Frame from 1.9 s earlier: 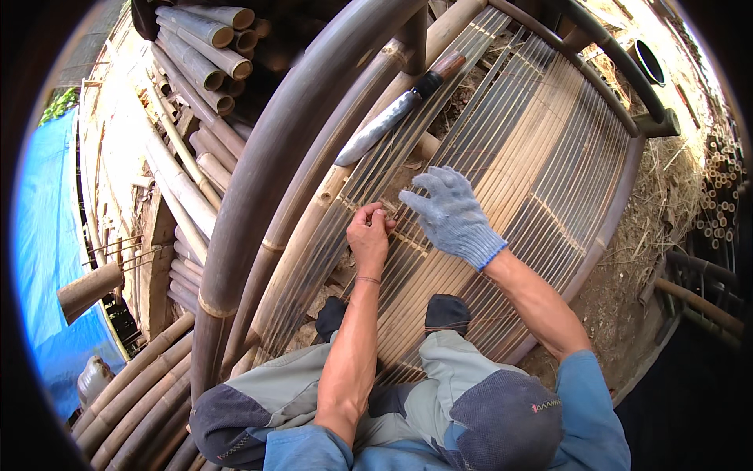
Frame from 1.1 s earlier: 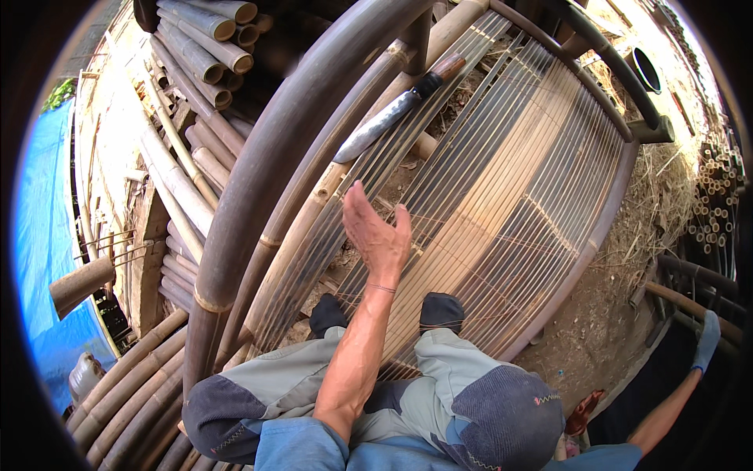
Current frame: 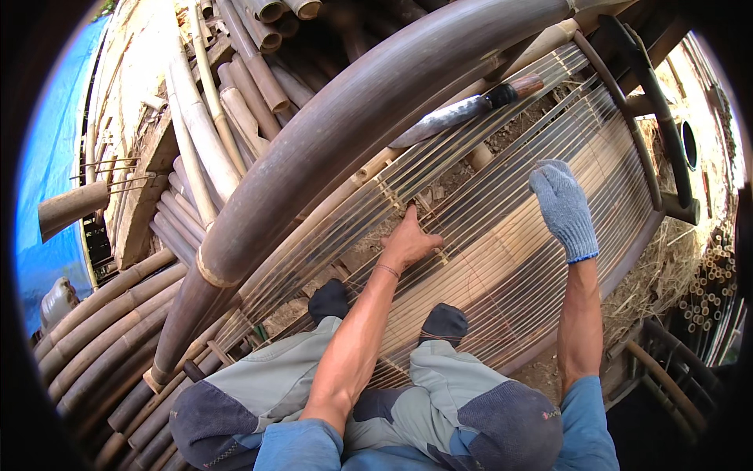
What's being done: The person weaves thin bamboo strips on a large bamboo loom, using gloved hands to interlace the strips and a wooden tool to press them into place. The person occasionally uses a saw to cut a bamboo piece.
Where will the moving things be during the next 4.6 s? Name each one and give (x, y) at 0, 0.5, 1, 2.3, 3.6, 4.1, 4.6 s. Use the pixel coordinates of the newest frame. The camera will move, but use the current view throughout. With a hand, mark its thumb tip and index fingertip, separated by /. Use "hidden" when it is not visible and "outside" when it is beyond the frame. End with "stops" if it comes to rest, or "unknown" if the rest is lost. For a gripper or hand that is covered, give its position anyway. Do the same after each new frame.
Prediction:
thin copper binding wire: (482, 218) (490, 205) (441, 281) (528, 294) (624, 108) (548, 134) (552, 132)
left hand: (436, 241)/(409, 208) (442, 245)/(425, 220) (450, 247)/(423, 211) (512, 57)/(463, 7) (571, 109)/(565, 104) (543, 118)/(532, 125) (548, 121)/(538, 131)
right hand: (535, 175)/(536, 180) (599, 161)/(591, 200) (454, 320)/(445, 308) (626, 335)/(645, 326) (664, 106)/(661, 107) (571, 86)/(575, 92) (570, 92)/(575, 98)

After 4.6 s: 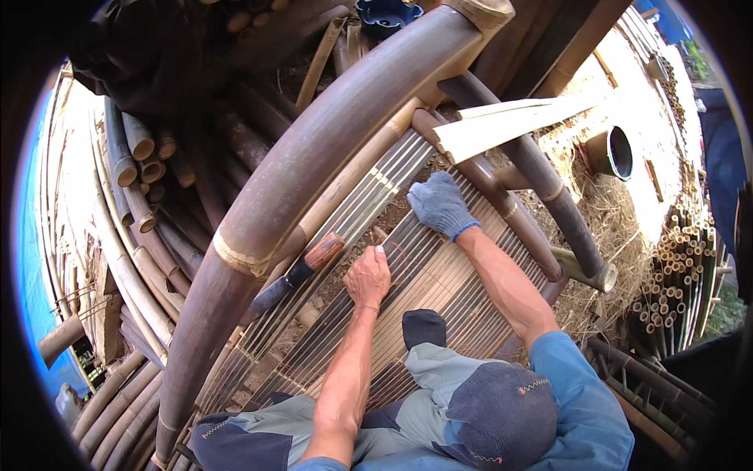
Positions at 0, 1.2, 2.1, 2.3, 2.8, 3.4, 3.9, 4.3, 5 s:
thin copper binding wire: (398, 245) (378, 238) (483, 249) (505, 256) (405, 238) (420, 240) (405, 276) (404, 245) (345, 289)
left hand: (379, 248)/(374, 257) (365, 246)/(364, 250) (368, 233)/(374, 242) (375, 235)/(374, 239) (381, 249)/(378, 252) (383, 250)/(383, 247) (385, 248)/(384, 247) (352, 274)/(349, 268) (285, 349)/(280, 347)
right hand: (411, 197)/(419, 199) (393, 228)/(392, 215) (611, 262)/(609, 283) (697, 295)/(696, 284) (438, 251)/(442, 223) (446, 224)/(450, 245) (430, 295)/(430, 293) (456, 226)/(458, 218) (417, 168)/(414, 152)

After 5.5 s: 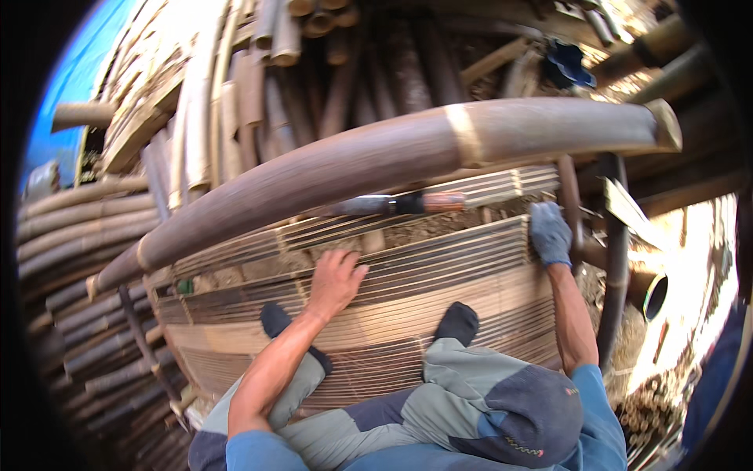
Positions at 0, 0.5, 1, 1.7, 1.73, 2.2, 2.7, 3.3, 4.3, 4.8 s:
thin copper binding wire: (453, 265) (592, 273) (567, 263) (468, 218) (467, 217) (473, 218) (562, 290) (506, 256) (482, 239) (503, 230)
left hand: (362, 269)/(355, 256) (378, 262)/(367, 253) (480, 225)/(480, 218) (470, 225)/(456, 231) (471, 225)/(457, 231) (471, 230)/(468, 234) (481, 216)/(476, 223) (465, 232)/(458, 233) (475, 231)/(469, 229) (475, 232)/(469, 235)
right hand: (536, 213)/(536, 213) (631, 309)/(622, 309) (644, 291)/(643, 286) (489, 221)/(488, 224) (488, 222)/(486, 223) (506, 227)/(513, 212) (634, 371)/(629, 368) (562, 277)/(576, 261) (497, 243)/(502, 247) (561, 228)/(549, 233)

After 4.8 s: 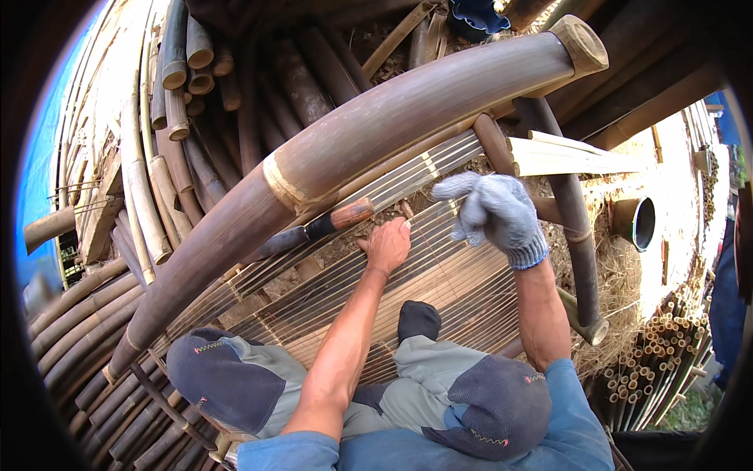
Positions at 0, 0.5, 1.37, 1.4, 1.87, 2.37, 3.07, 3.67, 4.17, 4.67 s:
thin copper binding wire: (429, 214) (447, 245) (314, 343) (314, 343) (295, 317) (283, 321) (307, 325) (278, 284) (266, 313) (281, 335)
left hand: (407, 223)/(405, 227) (408, 224)/(406, 221) (286, 318)/(291, 315) (286, 318)/(290, 315) (288, 310)/(288, 305) (303, 362)/(294, 357) (279, 328)/(276, 320) (278, 291)/(281, 291) (258, 306)/(265, 306) (261, 311)/(267, 312)
right hand: (473, 202)/(464, 211) (467, 266)/(472, 274) (479, 319)/(495, 292) (456, 318)/(467, 292) (286, 345)/(299, 331) (323, 371)/(341, 376) (378, 324)/(373, 318) (285, 289)/(294, 285) (297, 289)/(298, 264) (333, 362)/(338, 365)

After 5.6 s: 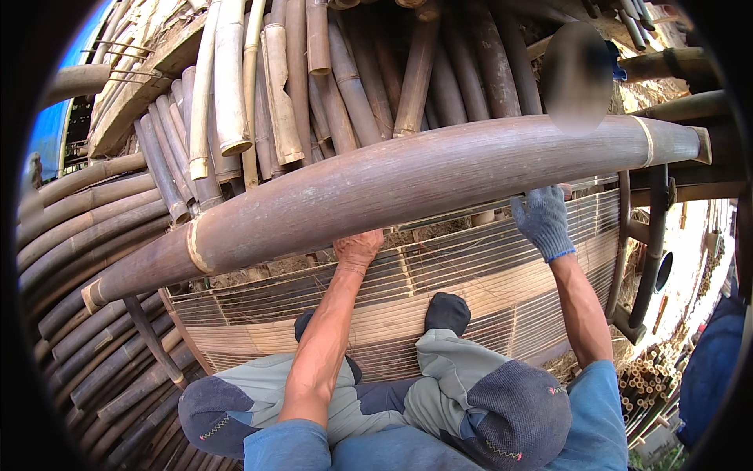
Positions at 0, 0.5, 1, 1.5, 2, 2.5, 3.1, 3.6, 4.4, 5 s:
large knife with wooden handle: (513, 183) (518, 188) (468, 188) (466, 196) (478, 199) (488, 202) (560, 258) (559, 253) (556, 260) (553, 265)
curved hand saw: hidden hidden hidden hidden hidden hidden hidden hidden (208, 426) (221, 451)
left hand: (377, 210)/(366, 195) (384, 209)/(368, 195) (383, 218)/(355, 207) (419, 202)/(378, 181) (417, 207)/(391, 196) (423, 209)/(382, 192) (363, 218)/(344, 206) (273, 341)/(267, 340) (211, 420)/(225, 413) (223, 449)/(225, 444)
right hand: (516, 202)/(522, 173) (519, 199)/(520, 174) (497, 196)/(497, 183) (496, 200)/(502, 182) (500, 206)/(501, 182) (486, 211)/(503, 186) (562, 281)/(567, 273) (544, 247)/(550, 244) (471, 326)/(483, 327) (261, 468)/(246, 459)

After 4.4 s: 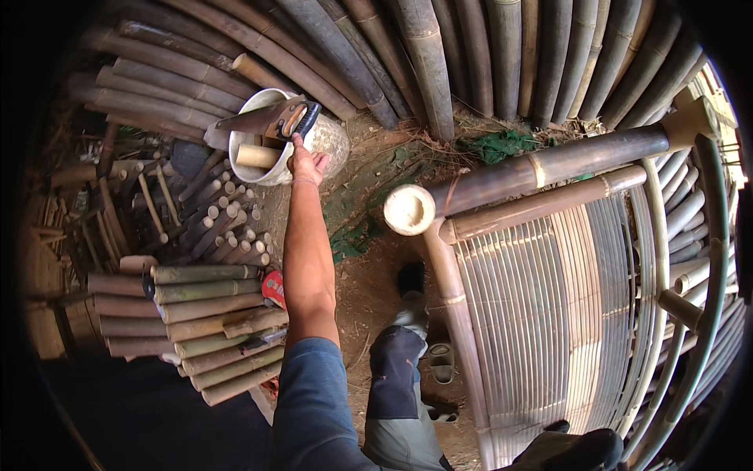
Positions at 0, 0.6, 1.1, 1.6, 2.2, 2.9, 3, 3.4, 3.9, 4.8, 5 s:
curved hand saw: (268, 119) (227, 162) (659, 336) outside outside (612, 459) (612, 458) (609, 456) stops
left hand: (291, 131)/(301, 150) (237, 170)/(244, 167) outside/(488, 438) (514, 417)/(513, 395) (522, 408)/(512, 395) (620, 403)/(616, 395) (618, 403)/(615, 395) (617, 401)/(611, 398) (619, 400)/(611, 401) (615, 410)/(621, 406) (611, 411)/(617, 405)
right hand: (572, 462)/(567, 466) outside/(582, 469) outside unknown

